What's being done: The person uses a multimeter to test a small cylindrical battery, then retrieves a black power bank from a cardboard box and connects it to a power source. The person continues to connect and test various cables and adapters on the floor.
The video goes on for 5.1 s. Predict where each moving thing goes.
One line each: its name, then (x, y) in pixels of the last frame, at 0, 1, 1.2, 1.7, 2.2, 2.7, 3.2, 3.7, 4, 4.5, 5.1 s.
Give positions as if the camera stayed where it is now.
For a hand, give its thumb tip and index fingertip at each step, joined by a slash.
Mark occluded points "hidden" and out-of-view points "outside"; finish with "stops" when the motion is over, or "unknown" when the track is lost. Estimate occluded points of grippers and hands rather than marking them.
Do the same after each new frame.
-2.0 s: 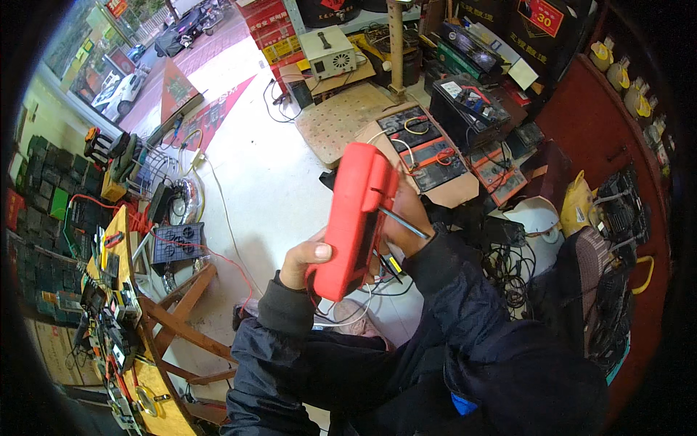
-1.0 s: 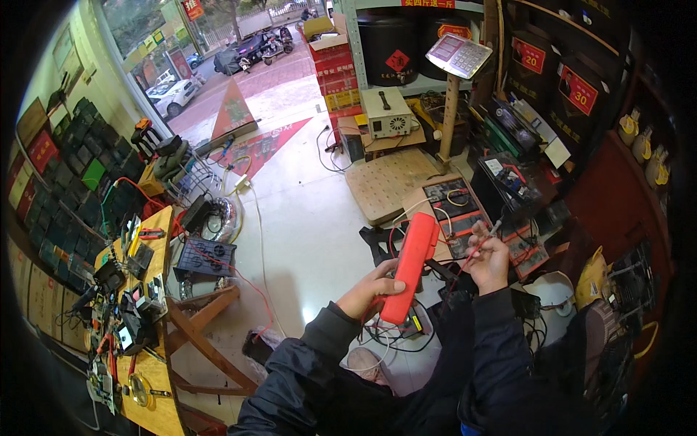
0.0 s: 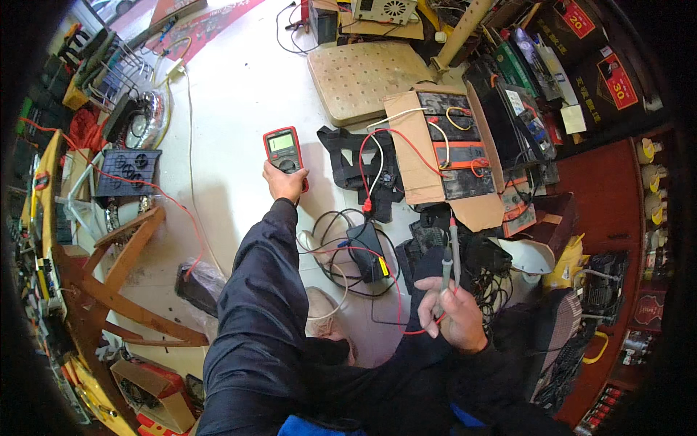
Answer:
red digital multimeter: (284, 156) (297, 167) stops
gray test probe with black lead: (446, 270) (407, 215) (430, 214) (424, 167) (433, 165) (405, 201) (393, 212) (414, 231) (419, 230) (417, 227) (434, 159)
gray test probe with red lead: (455, 251) (441, 205) (465, 209) (535, 247) (486, 210) (454, 230) (468, 204) (453, 198) (451, 195) (458, 201) (458, 201)
left hand: (305, 171)/(270, 160) (406, 243)/(402, 242) (438, 227)/(418, 245) (425, 179)/(429, 197) (428, 172)/(428, 167) (396, 202)/(391, 206) (382, 226)/(381, 218) (400, 246)/(399, 232) (405, 245)/(403, 229) (403, 240)/(401, 224) (420, 210)/(404, 186)
right hand: (449, 288)/(418, 285) (408, 233)/(388, 219) (429, 235)/(422, 209) (533, 238)/(519, 216) (475, 204)/(465, 209) (443, 230)/(431, 229) (458, 213)/(457, 207) (449, 209)/(444, 208) (446, 205)/(443, 203) (464, 204)/(476, 198) (439, 153)/(419, 160)

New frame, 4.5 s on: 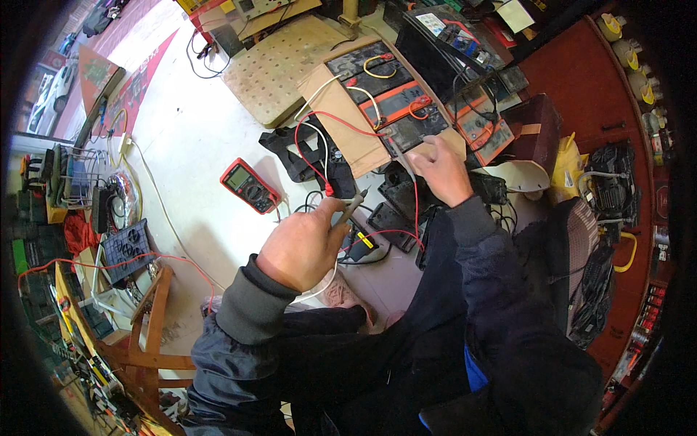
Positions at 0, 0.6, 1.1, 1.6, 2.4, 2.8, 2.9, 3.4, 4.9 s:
gray test probe with black lead: (350, 210) (336, 139) (338, 103) (340, 100) (340, 101) (339, 99) (339, 99) (339, 99) (300, 159)
left hand: (340, 229)/(335, 212) (340, 197)/(314, 181) (348, 221)/(324, 187) (348, 221)/(325, 182) (352, 223)/(330, 176) (363, 248)/(350, 218) (382, 275)/(371, 253) (412, 323)/(400, 317) (313, 296)/(297, 289)
right hand: (415, 155)/(428, 142) (340, 129)/(328, 142) (333, 98)/(332, 105) (337, 96)/(333, 101) (334, 94)/(336, 104) (343, 98)/(350, 104) (363, 99)/(367, 97) (374, 227)/(370, 222) (302, 170)/(299, 169)

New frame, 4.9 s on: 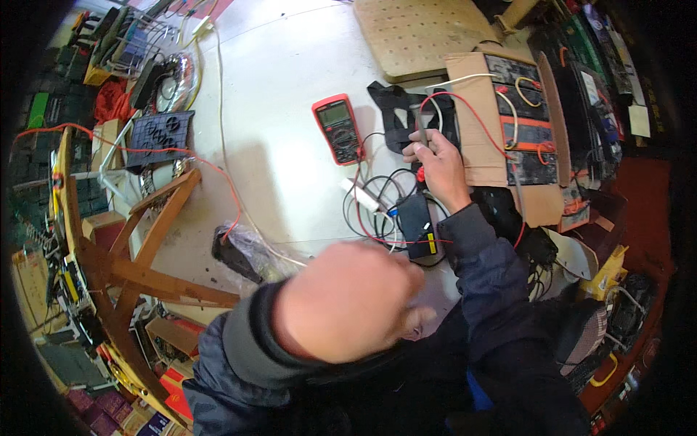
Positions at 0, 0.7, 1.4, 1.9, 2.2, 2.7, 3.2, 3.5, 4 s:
red digital multimeter: (339, 130) (339, 121) (473, 113) (483, 98) (503, 90) (504, 121) (497, 119) (367, 74) (346, 121)
gray test probe with black lead: (423, 133) (436, 206) (505, 150) (517, 118) (537, 123) (607, 168) (596, 166) (560, 174) (456, 242)
left hand: (413, 306)/(392, 290) (333, 121)/(331, 121) (453, 134)/(422, 115) (478, 146)/(431, 117) (487, 151)/(449, 117) (437, 107)/(428, 92) (425, 105)/(427, 86) (335, 76)/(342, 65) (335, 119)/(337, 116)
right hand: (418, 145)/(412, 142) (425, 219)/(426, 214) (476, 151)/(491, 144) (488, 123)/(479, 147) (499, 122)/(480, 142) (570, 176)/(555, 165) (560, 176)/(549, 162) (541, 189)/(529, 161) (455, 264)/(433, 235)

